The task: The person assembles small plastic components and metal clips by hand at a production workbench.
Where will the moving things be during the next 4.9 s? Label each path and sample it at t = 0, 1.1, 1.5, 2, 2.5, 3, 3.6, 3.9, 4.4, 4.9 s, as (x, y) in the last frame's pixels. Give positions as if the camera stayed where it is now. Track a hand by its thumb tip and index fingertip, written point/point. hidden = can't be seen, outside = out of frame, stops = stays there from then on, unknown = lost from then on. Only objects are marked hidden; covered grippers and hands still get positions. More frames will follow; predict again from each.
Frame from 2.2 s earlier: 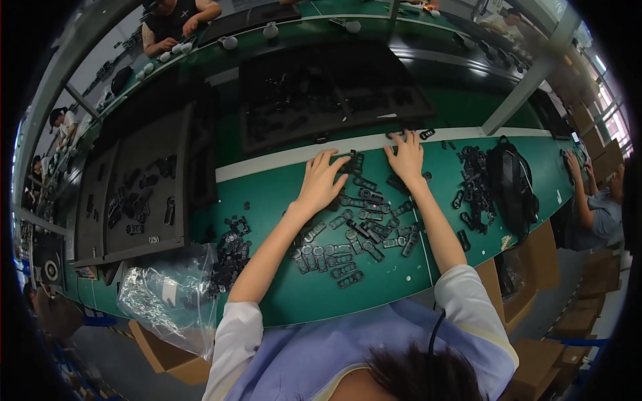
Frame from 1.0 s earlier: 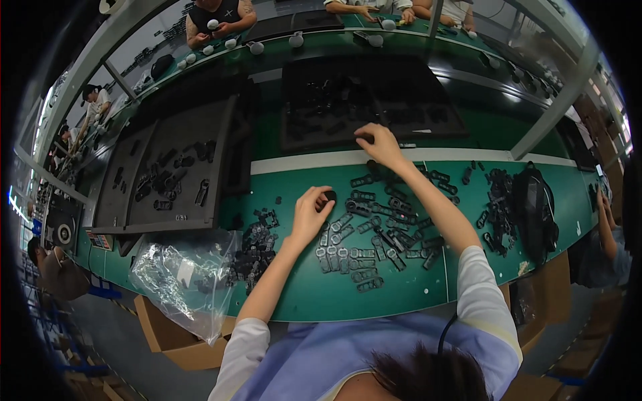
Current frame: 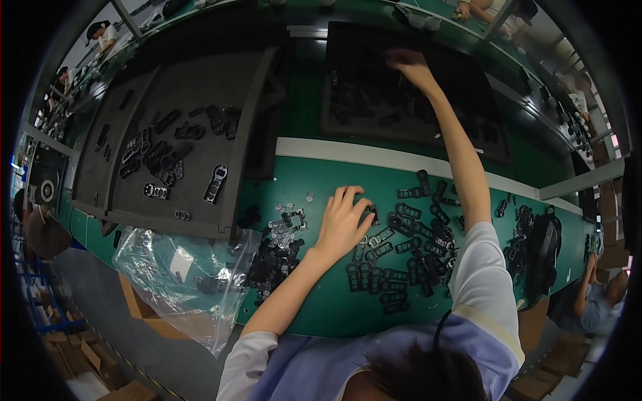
black plastic piece: hidden hidden hidden hidden hidden (397, 183) (369, 215) (355, 188) hidden hidden
black plastic frame with holes: hidden hidden hidden hidden hidden hidden (395, 270) (409, 261) (389, 265) (391, 266)
left hand: (368, 217)/(368, 202) (361, 211)/(358, 194) (358, 209)/(356, 195) (359, 217)/(364, 211) (364, 195)/(366, 187) (397, 191)/(402, 180) (373, 222)/(383, 217) (346, 190)/(356, 181) (270, 185)/(269, 172) (312, 181)/(310, 164)
right hand: (387, 63)/(385, 54) (384, 47)/(387, 40) (380, 49)/(387, 50) (381, 63)/(381, 55) outside (415, 231)/(417, 218) (399, 275)/(405, 271) (412, 269)/(419, 264) (397, 271)/(401, 262) (400, 274)/(403, 267)

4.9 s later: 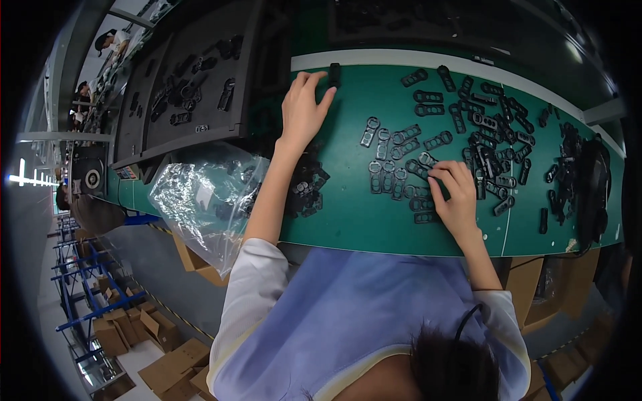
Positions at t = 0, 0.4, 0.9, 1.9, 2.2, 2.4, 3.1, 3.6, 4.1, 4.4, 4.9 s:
black oblong plastic housing: (334, 75) (336, 91) (389, 223) (383, 226) (394, 222) (393, 222) (387, 221) (360, 189) (371, 196) (437, 216) hidden
left hand: (328, 93)/(323, 78) (333, 100)/(339, 82) (377, 215)/(388, 202) (351, 138)/(360, 123) (392, 149)/(406, 135) (396, 142)/(411, 130) (379, 234)/(391, 225) (371, 189)/(379, 175) (379, 199)/(378, 179) (445, 222)/(447, 196) (516, 228)/(538, 221)
right hand: (432, 182)/(433, 173) (428, 203)/(431, 181) (417, 181)/(409, 153) (388, 238)/(386, 227) (400, 222)/(400, 210) (412, 176)/(420, 142) (438, 172)/(447, 156) (444, 180)/(451, 174) (385, 199)/(387, 194) (475, 220)/(480, 222) (448, 262)/(449, 259)

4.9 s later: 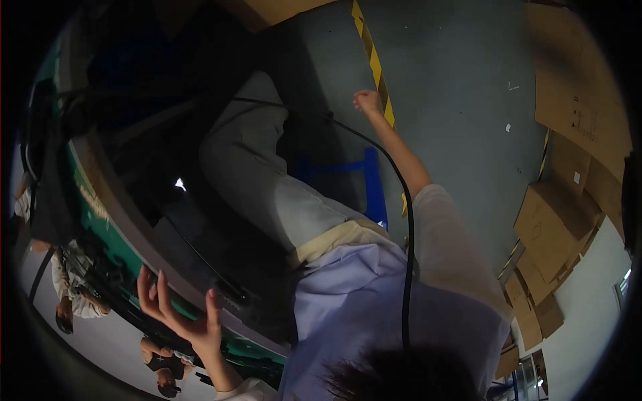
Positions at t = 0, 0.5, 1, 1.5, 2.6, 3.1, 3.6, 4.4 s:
black oblong plastic housing: hidden hidden (351, 126) hidden (254, 340) stops
left hand: (208, 286)/(167, 269) (203, 355)/(203, 355) (202, 308)/(195, 295) outside (321, 385)/(321, 388) (321, 381)/(321, 382) stops
right hand: (357, 97)/(352, 96) (334, 128)/(336, 125) (346, 132)/(350, 122) unknown

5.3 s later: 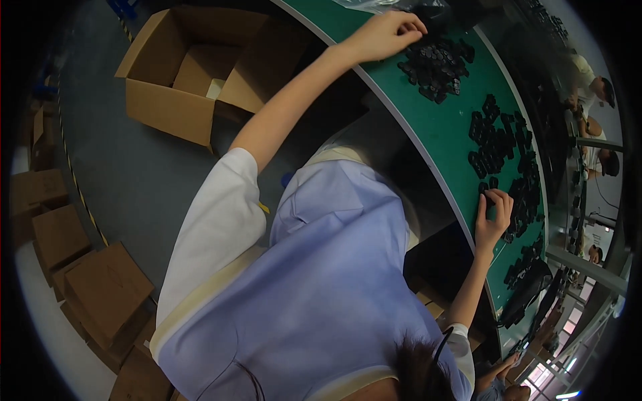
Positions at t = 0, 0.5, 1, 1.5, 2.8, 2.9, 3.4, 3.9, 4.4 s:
open cardboard box: (199, 78) (199, 78) (199, 78) (199, 78) (199, 72) (204, 71) (188, 103) (211, 88) (224, 87)
black oblong plastic housing: (483, 190) (481, 192) (472, 188) (465, 177) hidden hidden hidden hidden hidden
left hand: (420, 36)/(425, 33) (411, 28)/(416, 27) (430, 49)/(434, 44) (452, 164)/(467, 161) (231, 97)/(217, 89) (223, 103)/(211, 97) (193, 160)/(181, 139) (260, 115)/(254, 101) (261, 119)/(258, 101)
right hand: (485, 195)/(487, 194) (481, 198)/(485, 196) (472, 195)/(479, 191) (467, 184)/(472, 177) (517, 195)/(517, 185) (517, 204)/(517, 195) (493, 192)/(493, 183) (494, 199)/(494, 191) (489, 179)/(489, 173)

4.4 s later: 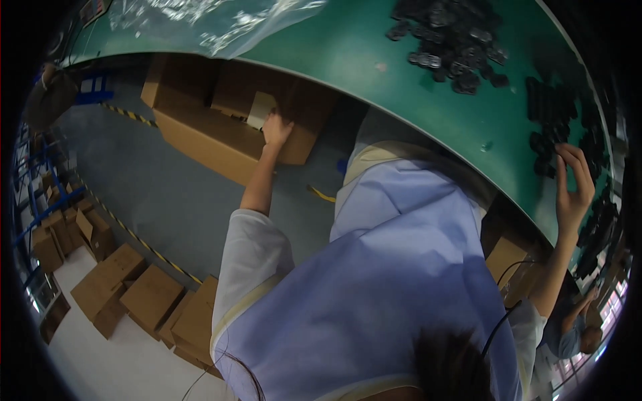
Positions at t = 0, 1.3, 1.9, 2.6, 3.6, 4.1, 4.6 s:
open cardboard box: (236, 112) (363, 120) stops
left hand: (291, 122)/(277, 107) (499, 54)/(533, 73) (508, 72)/(535, 66) (518, 64)/(535, 59) (525, 66)/(535, 62) (516, 112)/(540, 120) (523, 133)/(544, 117)
right hand: (559, 157)/(558, 150) (555, 76)/(563, 52) (559, 93)/(564, 71) (568, 109)/(569, 85) (551, 85)/(551, 65) (515, 188)/(537, 140) (559, 111)/(569, 82)

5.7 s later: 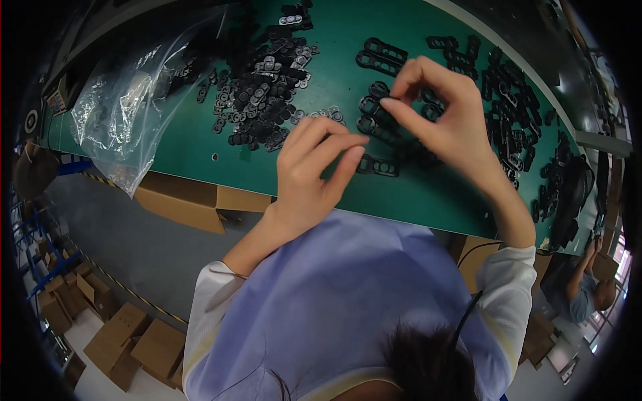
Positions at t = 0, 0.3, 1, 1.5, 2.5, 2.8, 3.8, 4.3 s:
black plastic frame with ring end: hidden (414, 151) (414, 151) (414, 151) (414, 151) hidden hidden (369, 149)
small black button insert: hidden hidden hidden hidden (347, 117) (379, 156) (367, 146) hidden
left hand: (358, 155)/(361, 143) (385, 177)/(389, 169) (352, 185)/(364, 172) (347, 185)/(366, 167) (330, 130)/(336, 118) (361, 159)/(379, 155) (344, 170)/(358, 153) (332, 158)/(341, 141)
right hand: (386, 109)/(397, 98) (397, 177)/(401, 163) (391, 191)/(392, 179) (391, 186)/(392, 171) (423, 246)/(440, 237) (392, 172)/(397, 152) (383, 162)/(380, 149) (396, 158)/(392, 144)

